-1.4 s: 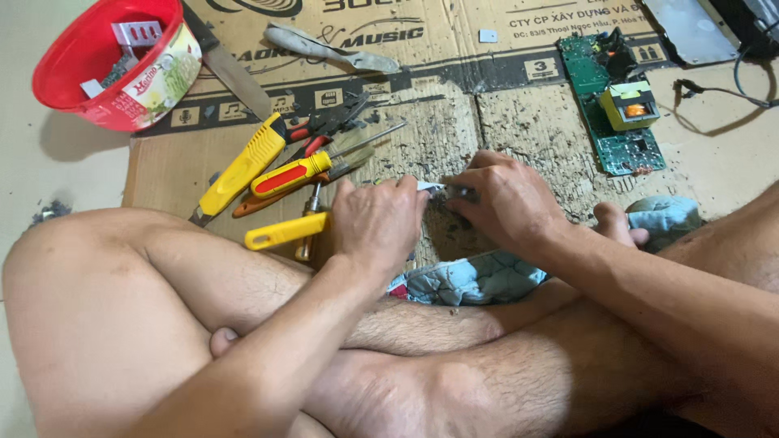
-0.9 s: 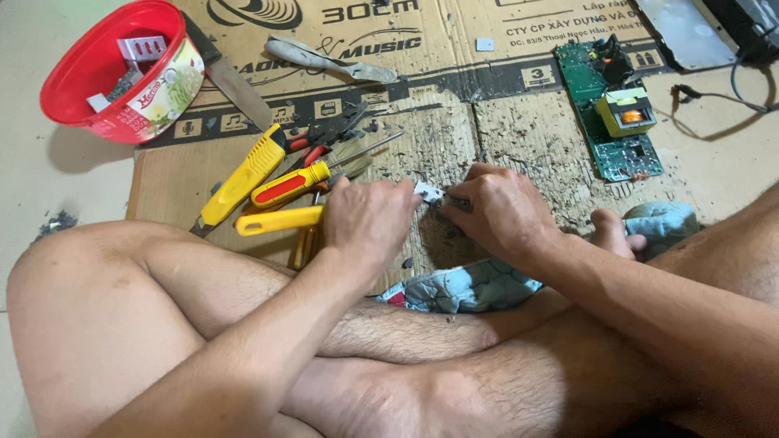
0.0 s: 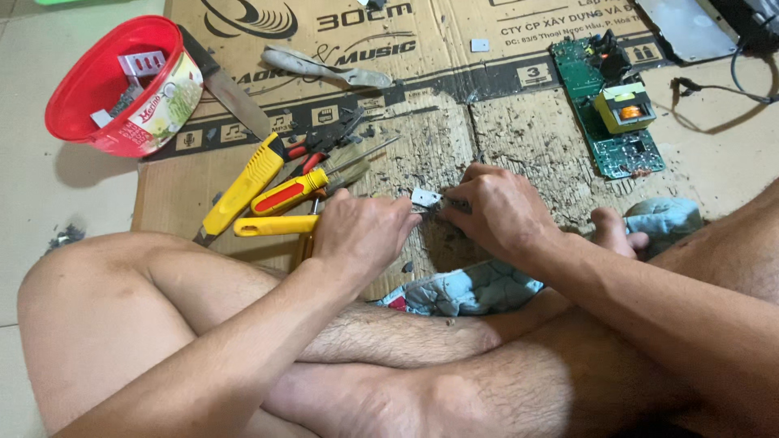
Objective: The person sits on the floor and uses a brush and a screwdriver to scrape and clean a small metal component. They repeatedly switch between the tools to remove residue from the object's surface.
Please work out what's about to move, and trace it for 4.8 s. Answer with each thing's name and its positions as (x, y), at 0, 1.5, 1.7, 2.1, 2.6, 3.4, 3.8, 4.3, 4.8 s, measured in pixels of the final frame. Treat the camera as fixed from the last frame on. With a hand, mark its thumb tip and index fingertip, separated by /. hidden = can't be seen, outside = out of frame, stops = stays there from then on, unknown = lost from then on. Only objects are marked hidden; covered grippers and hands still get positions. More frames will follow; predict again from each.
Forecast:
yellow-handled scraper knife: (312, 223) (304, 232) (310, 218) (329, 241) (330, 229) (330, 237) (325, 219) (320, 209) (342, 193)
left hand: (413, 209)/(400, 220) (405, 202)/(396, 216) (411, 196)/(400, 206) (422, 207)/(406, 208) (403, 208)/(408, 207) (412, 206)/(410, 212) (422, 209)/(412, 218) (415, 196)/(405, 204) (416, 197)/(416, 209)
right hand: (444, 210)/(443, 203) (467, 204)/(458, 190) (455, 221)/(460, 202) (442, 224)/(448, 208) (441, 219)/(453, 205) (439, 219)/(452, 208) (439, 223)/(453, 211) (440, 222)/(451, 211) (445, 222)/(448, 212)

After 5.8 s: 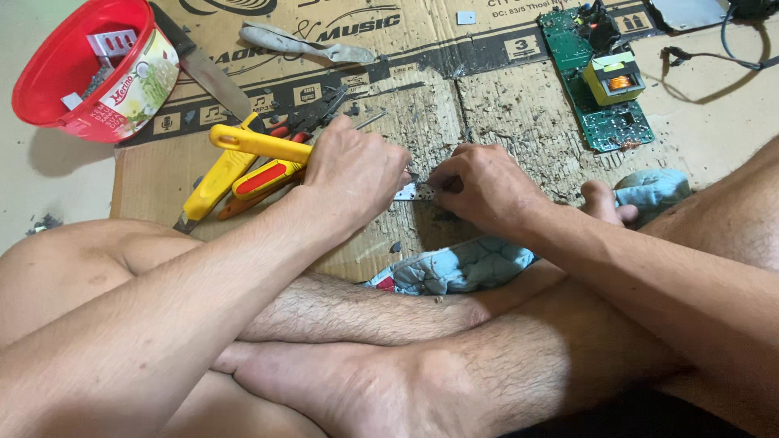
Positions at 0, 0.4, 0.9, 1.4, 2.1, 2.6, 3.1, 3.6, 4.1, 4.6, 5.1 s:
yellow-handled scraper knife: (304, 153) (297, 153) (296, 169) (310, 158) (300, 141) (293, 162) (298, 178) (304, 188) (300, 188) stops
left hand: (408, 172)/(383, 176) (388, 170)/(371, 178) (386, 166)/(378, 182) (386, 170)/(384, 182) (393, 171)/(371, 172) (392, 174)/(375, 185) (379, 183)/(375, 191) (381, 188)/(381, 200) (384, 182)/(376, 192) (380, 182)/(378, 194) (371, 196)/(373, 200)

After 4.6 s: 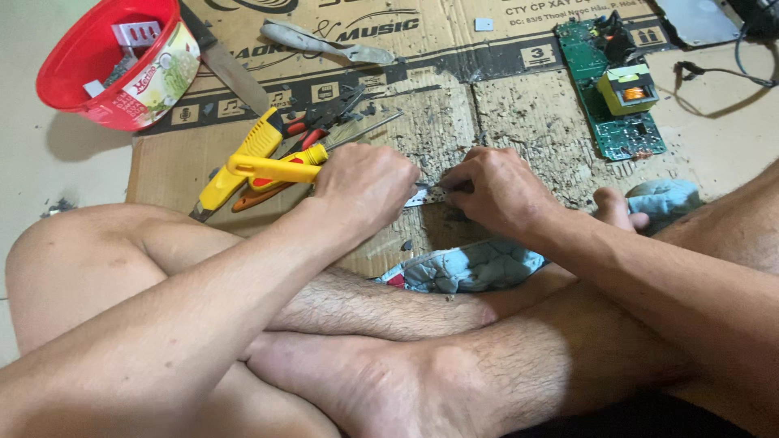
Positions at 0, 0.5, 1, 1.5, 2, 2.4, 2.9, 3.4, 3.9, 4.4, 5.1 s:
yellow-handled scraper knife: (312, 174) (316, 176) (319, 183) (323, 176) (311, 166) (320, 230) (311, 246) (301, 263) (291, 281) (308, 252) (319, 266)
small flat metal component: (426, 195) (427, 195) (431, 191) (434, 195) (430, 189) (429, 188) (412, 178) (415, 181) (414, 174) (416, 173) (397, 162)
left hand: (394, 180)/(391, 192) (384, 193)/(385, 198) (407, 179)/(397, 183) (410, 180)/(402, 188) (406, 193)/(396, 191) (401, 214)/(395, 218) (402, 218)/(405, 224) (384, 213)/(391, 218) (385, 211)/(388, 213) (388, 207)/(393, 210) (407, 201)/(409, 206)

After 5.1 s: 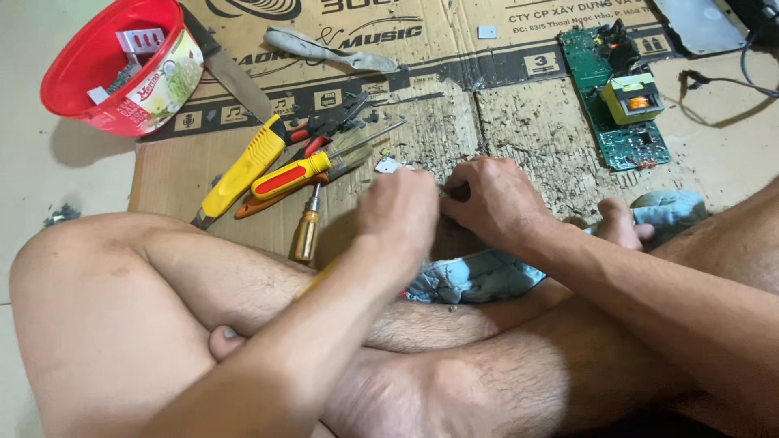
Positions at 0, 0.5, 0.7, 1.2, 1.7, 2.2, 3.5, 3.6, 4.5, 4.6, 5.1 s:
yellow-handled scraper knife: (321, 275) hidden hidden hidden (313, 262) (325, 258) (262, 260) (254, 259) (237, 236) (260, 224) (364, 202)
small flat metal component: (400, 170) (391, 162) (435, 190) (393, 164) (421, 183) (415, 175) (421, 194) (422, 192) (433, 177) (447, 186) (460, 183)
left hand: (410, 210)/(412, 215) (406, 202)/(409, 203) (409, 203)/(414, 209) (418, 203)/(418, 212) (391, 203)/(399, 207) (402, 226)/(406, 224) (365, 222)/(367, 219) (363, 209)/(363, 213) (378, 178)/(386, 189) (367, 191)/(372, 194) (391, 213)/(392, 206)
right hand: (443, 204)/(449, 193) (442, 202)/(447, 190) (443, 202)/(449, 192) (441, 203)/(448, 191) (442, 201)/(449, 192) (443, 202)/(448, 192) (407, 192)/(427, 191) (414, 173)/(430, 199) (458, 163)/(464, 174) (452, 205)/(473, 185) (454, 203)/(472, 209)

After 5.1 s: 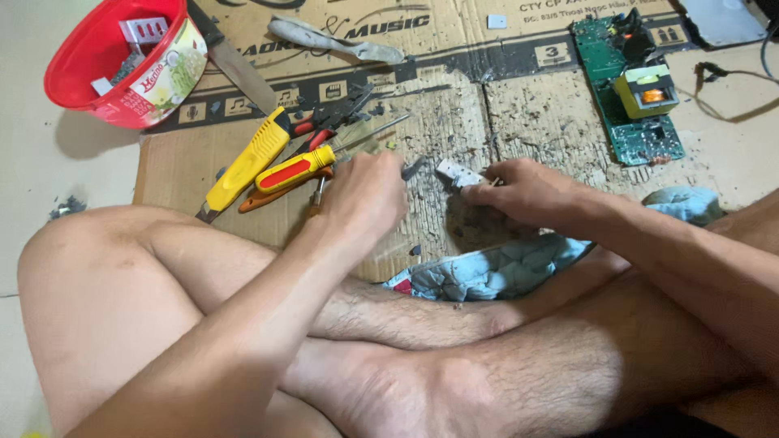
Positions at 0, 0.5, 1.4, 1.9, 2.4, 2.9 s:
yellow-handled scraper knife: (371, 197) (360, 176) (379, 203) stops
small flat metal component: (469, 179) (501, 145) (481, 182) (495, 158) (511, 139) (548, 118)
orange-handled paintbrush: (312, 178) (312, 178) (328, 163) (422, 178) (365, 247) (434, 230)
yellow and red screwdriver: (321, 156) (321, 156) (286, 139) (294, 142) stops
left hand: (398, 208)/(399, 202) (372, 166)/(380, 171) (339, 179)/(318, 159) (440, 195)/(444, 165) (376, 250)/(369, 270) (449, 230)/(450, 241)
right hand: (462, 199)/(480, 205) (524, 147)/(521, 157) (506, 172)/(501, 188) (516, 163)/(507, 172) (538, 147)/(536, 154) (571, 130)/(560, 131)

